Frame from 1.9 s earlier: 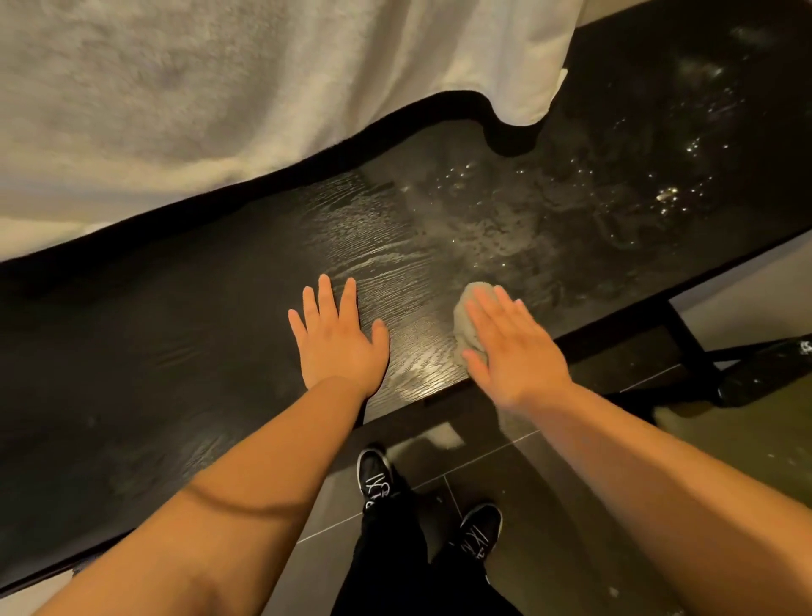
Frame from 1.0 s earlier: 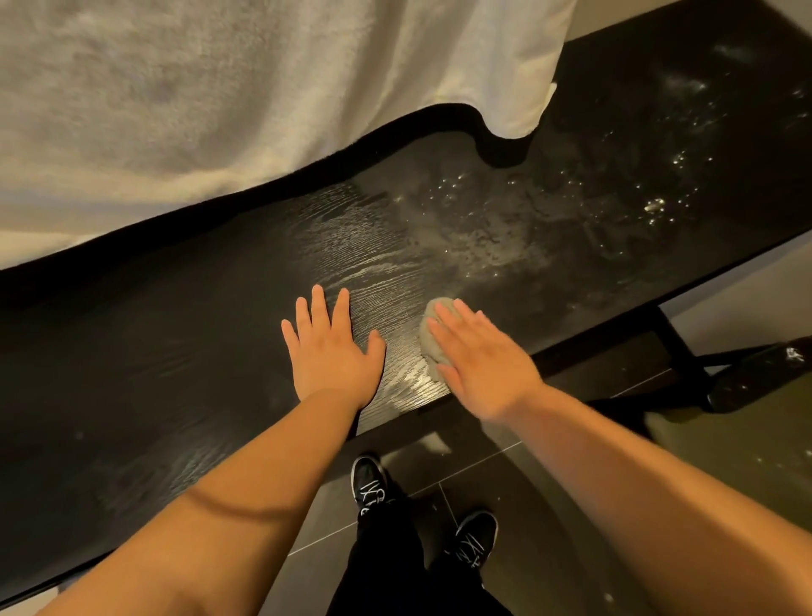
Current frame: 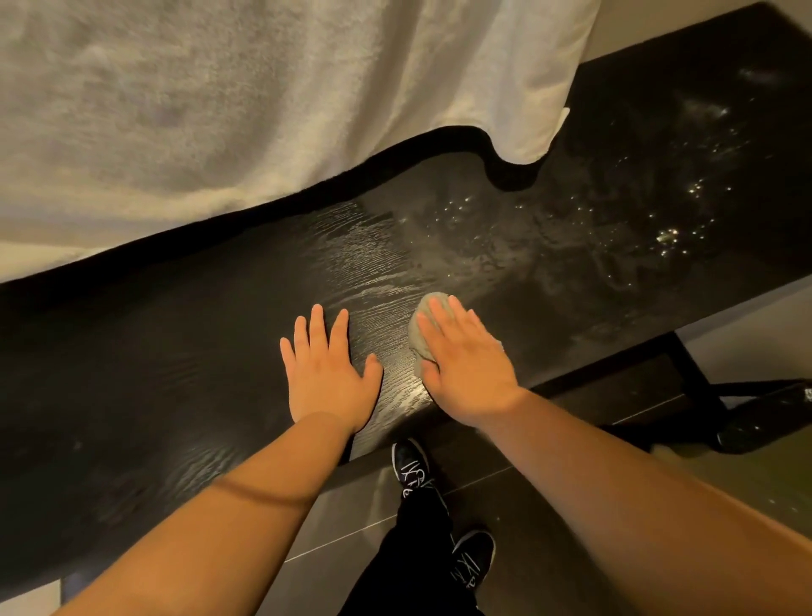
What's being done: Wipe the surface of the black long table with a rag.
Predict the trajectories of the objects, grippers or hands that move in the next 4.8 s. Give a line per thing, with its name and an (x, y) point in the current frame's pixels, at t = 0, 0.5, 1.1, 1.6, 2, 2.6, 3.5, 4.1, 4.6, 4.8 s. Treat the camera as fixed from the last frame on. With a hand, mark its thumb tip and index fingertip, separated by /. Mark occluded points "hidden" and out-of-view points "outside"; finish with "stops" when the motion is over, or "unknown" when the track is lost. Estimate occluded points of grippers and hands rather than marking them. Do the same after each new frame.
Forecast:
gray cleaning rag: (429, 328) (454, 294) (412, 287) (415, 255) (464, 227) (410, 251) (458, 201) (427, 186) (410, 181) (370, 219)
left hand: (370, 352)/(339, 312) (370, 354)/(340, 312) (372, 306)/(353, 269) (375, 287)/(360, 246) (375, 282)/(360, 244) (371, 283)/(354, 244) (367, 255)/(338, 222) stops
right hand: (428, 362)/(426, 315) (452, 320)/(458, 280) (417, 316)/(411, 273) (415, 283)/(417, 239) (453, 246)/(475, 210) (403, 279)/(415, 236) (455, 213)/(468, 181) (428, 206)/(431, 169) (411, 194)/(412, 163) (384, 242)/(364, 212)

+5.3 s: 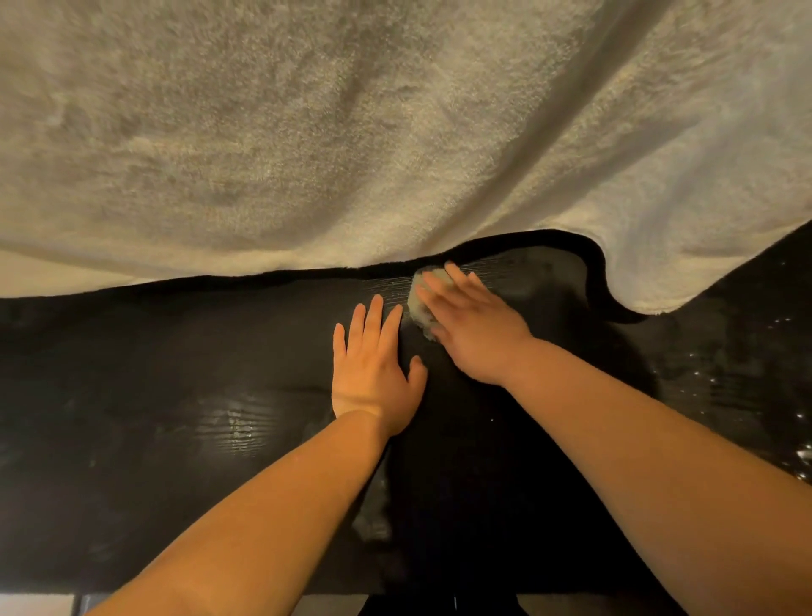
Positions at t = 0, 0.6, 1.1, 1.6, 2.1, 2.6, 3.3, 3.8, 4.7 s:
gray cleaning rag: (425, 300) (483, 280) (545, 279) (583, 303) (626, 326) (617, 349) (595, 355) (633, 387) (612, 498)
left hand: (415, 358)/(393, 307) (415, 355)/(391, 305) (415, 355)/(391, 306) (416, 354)/(392, 306) (415, 354)/(393, 307) (407, 350)/(393, 310) (442, 416)/(425, 362) (442, 416)/(424, 362) (561, 521)/(550, 450)
right hand: (435, 322)/(422, 281) (495, 306)/(495, 268) (545, 306)/(561, 267) (582, 323)/(599, 281) (632, 336)/(648, 304) (625, 378)/(626, 328) (591, 382)/(607, 340) (636, 416)/(649, 365) (618, 535)/(624, 474)

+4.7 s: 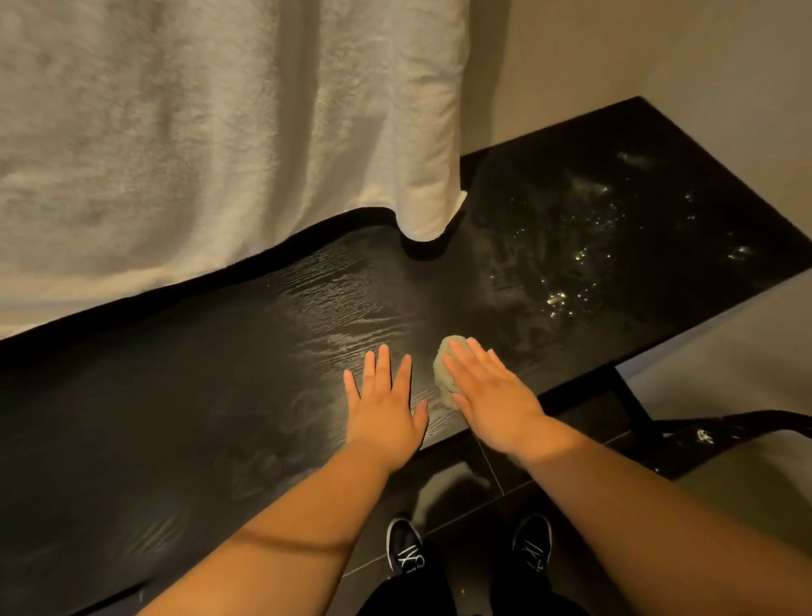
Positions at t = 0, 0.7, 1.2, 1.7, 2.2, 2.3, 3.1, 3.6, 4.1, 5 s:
gray cleaning rag: (449, 368) (537, 335) (507, 349) (515, 329) (520, 334) (552, 305) (527, 342) (513, 338) (494, 345) (508, 288)
left hand: (422, 398)/(403, 354) (435, 354)/(403, 329) (433, 354)/(402, 331) (438, 354)/(402, 330) stops
right hand: (459, 390)/(452, 349) (544, 358)/(540, 321) (519, 368)/(504, 339) (532, 350)/(513, 318) (536, 352)/(518, 322) (566, 321)/(551, 296) (541, 366)/(525, 330) (520, 366)/(509, 329) (507, 372)/(486, 336) (512, 309)/(507, 271)

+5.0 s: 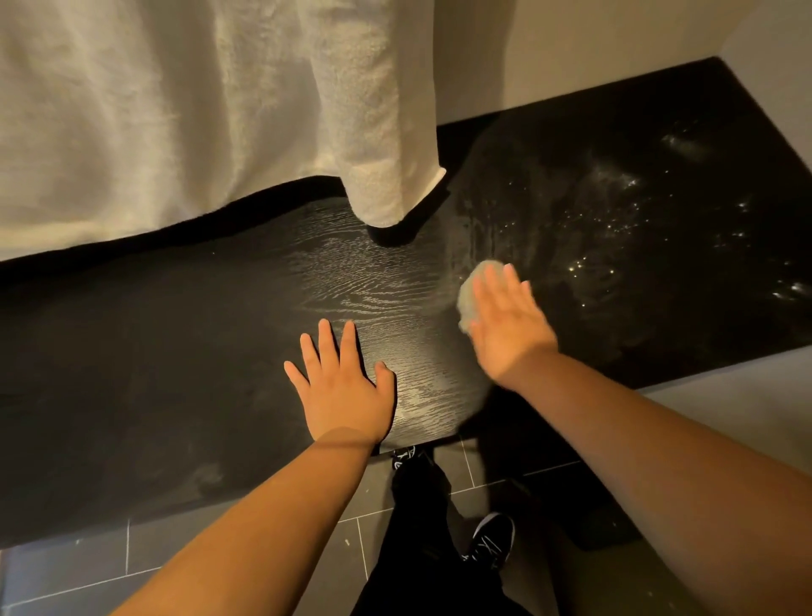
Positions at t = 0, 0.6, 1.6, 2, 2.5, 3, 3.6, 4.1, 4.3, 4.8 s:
gray cleaning rag: (475, 296) (449, 330) (445, 315) (464, 253) (449, 248) (447, 235) (451, 240) (489, 217) (472, 280) (458, 268)
left hand: (378, 363)/(346, 326) (379, 363)/(347, 326) (401, 328)/(397, 290) (418, 292)/(408, 256) stops
right hand: (475, 322)/(477, 275) (457, 359)/(454, 312) (444, 344)/(446, 299) (464, 273)/(468, 239) (454, 275)/(450, 232) (452, 258)/(449, 220) (458, 267)/(456, 227) (492, 234)/(501, 197) (479, 304)/(478, 264) (467, 291)/(463, 257)

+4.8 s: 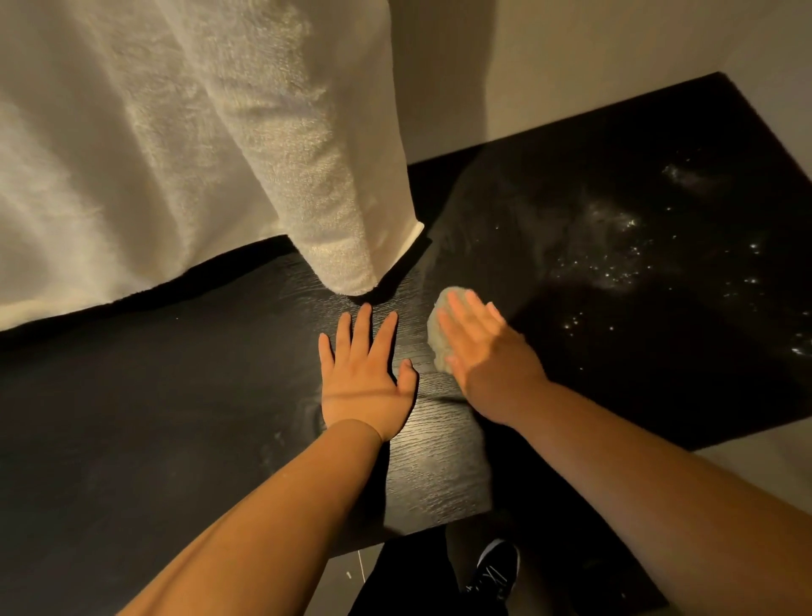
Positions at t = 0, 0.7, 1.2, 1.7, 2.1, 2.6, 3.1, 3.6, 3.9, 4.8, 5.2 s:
gray cleaning rag: (443, 326) (440, 294) (419, 313) (423, 335) (440, 323) (447, 271) (433, 230) (432, 225) (443, 179) (474, 174) (445, 217)
left hand: (405, 357)/(389, 311) (405, 358)/(389, 310) (406, 358)/(388, 311) (405, 358)/(388, 312) (407, 364)/(399, 323) (437, 289)/(421, 245) (440, 287)/(420, 240) (440, 285)/(409, 250) (440, 284)/(412, 248) stops
right hand: (453, 354)/(449, 312) (450, 315)/(446, 275) (433, 333)/(420, 293) (442, 361)/(422, 323) (451, 351)/(443, 302) (458, 294)/(447, 262) (429, 246)/(426, 218) (445, 244)/(426, 216) (451, 193)/(452, 152) (485, 188)/(487, 144) (456, 222)/(446, 188)

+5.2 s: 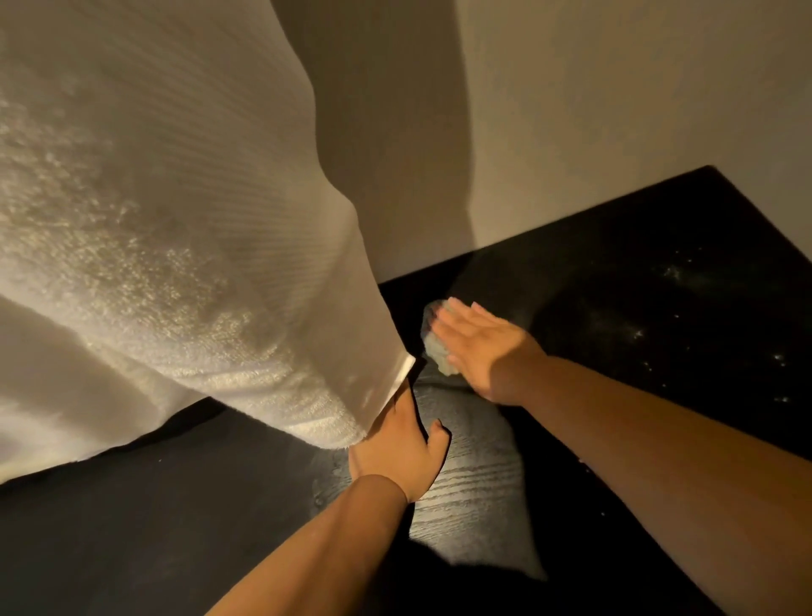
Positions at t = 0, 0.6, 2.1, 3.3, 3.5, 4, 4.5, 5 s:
gray cleaning rag: (439, 335) (490, 324) (551, 417) (648, 496) (572, 576) (590, 592) (638, 584) (724, 552)
left hand: (439, 415)/(408, 369) (439, 417)/(411, 381) (438, 417)/(416, 364) (521, 551)/(489, 476) (523, 552)/(488, 475) (522, 550)/(488, 475) (517, 545)/(488, 477) (650, 528)/(611, 453)
right hand: (451, 341)/(438, 303) (499, 349)/(492, 307) (568, 441)/(556, 384) (644, 532)/(660, 473) outside/(569, 557) outside/(585, 578) outside/(624, 569) (723, 596)/(727, 523)

